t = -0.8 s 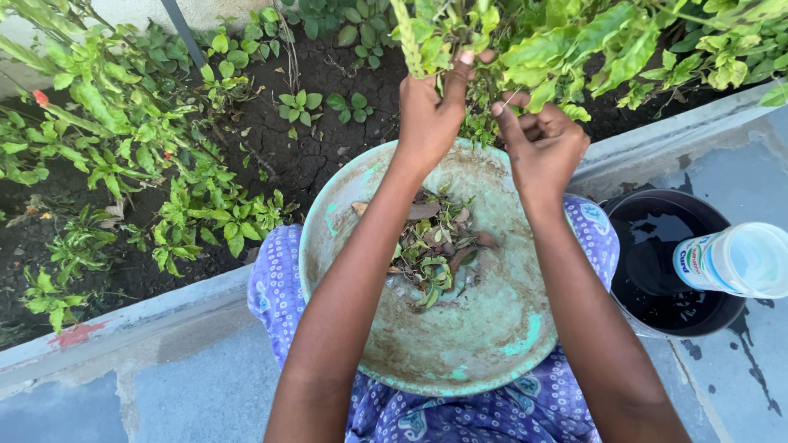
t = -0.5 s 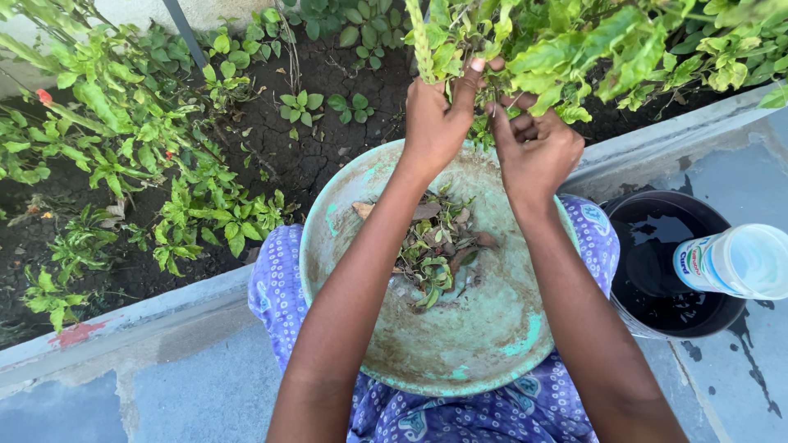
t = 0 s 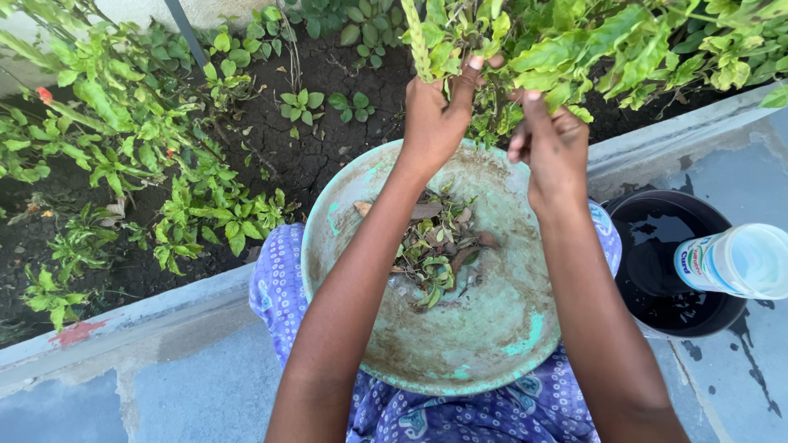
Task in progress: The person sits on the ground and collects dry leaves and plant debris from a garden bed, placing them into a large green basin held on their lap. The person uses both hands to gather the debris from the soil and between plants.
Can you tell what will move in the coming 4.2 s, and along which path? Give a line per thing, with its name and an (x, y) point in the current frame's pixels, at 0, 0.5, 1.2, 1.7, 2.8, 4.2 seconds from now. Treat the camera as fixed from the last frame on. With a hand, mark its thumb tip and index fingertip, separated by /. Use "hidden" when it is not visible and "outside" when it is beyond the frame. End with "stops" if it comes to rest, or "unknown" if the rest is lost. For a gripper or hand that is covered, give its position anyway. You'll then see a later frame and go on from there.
leafy flowering plant branch: (456, 47) (458, 47) (453, 46) (491, 66) (476, 56) (478, 63)
small bunch of plucked leaves: hidden hidden hidden (479, 160) (456, 196) hidden
left hand: (478, 62)/(484, 68) (481, 61)/(487, 67) (469, 62)/(477, 62) (511, 98)/(501, 78) (509, 75)/(490, 77) (506, 94)/(498, 81)
right hand: (529, 93)/(510, 102) (524, 118)/(522, 128) (495, 121)/(505, 134) (475, 141)/(472, 155) (459, 204)/(452, 202) (530, 100)/(530, 115)

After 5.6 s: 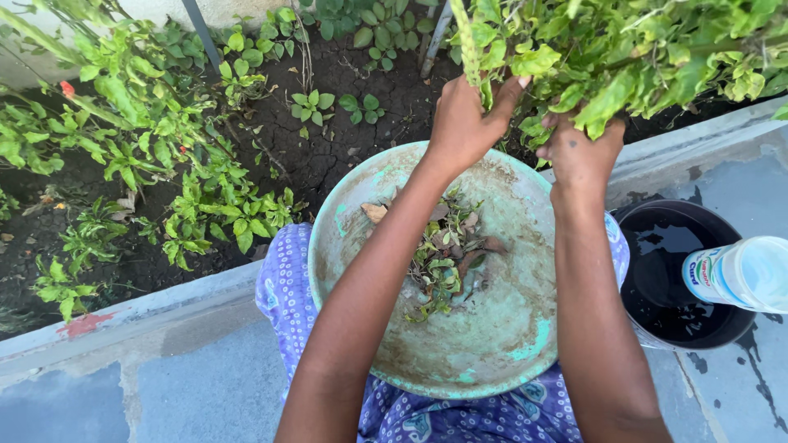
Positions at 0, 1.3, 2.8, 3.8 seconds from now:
large green basin: (443, 269) (443, 269) (402, 261) (396, 244)
left hand: (522, 83)/(512, 76) (531, 75)/(502, 70) (309, 176)/(304, 162) (324, 146)/(305, 123)
right hand: (564, 102)/(561, 97) (548, 109)/(550, 127) (430, 172)/(432, 159) (415, 168)/(419, 155)

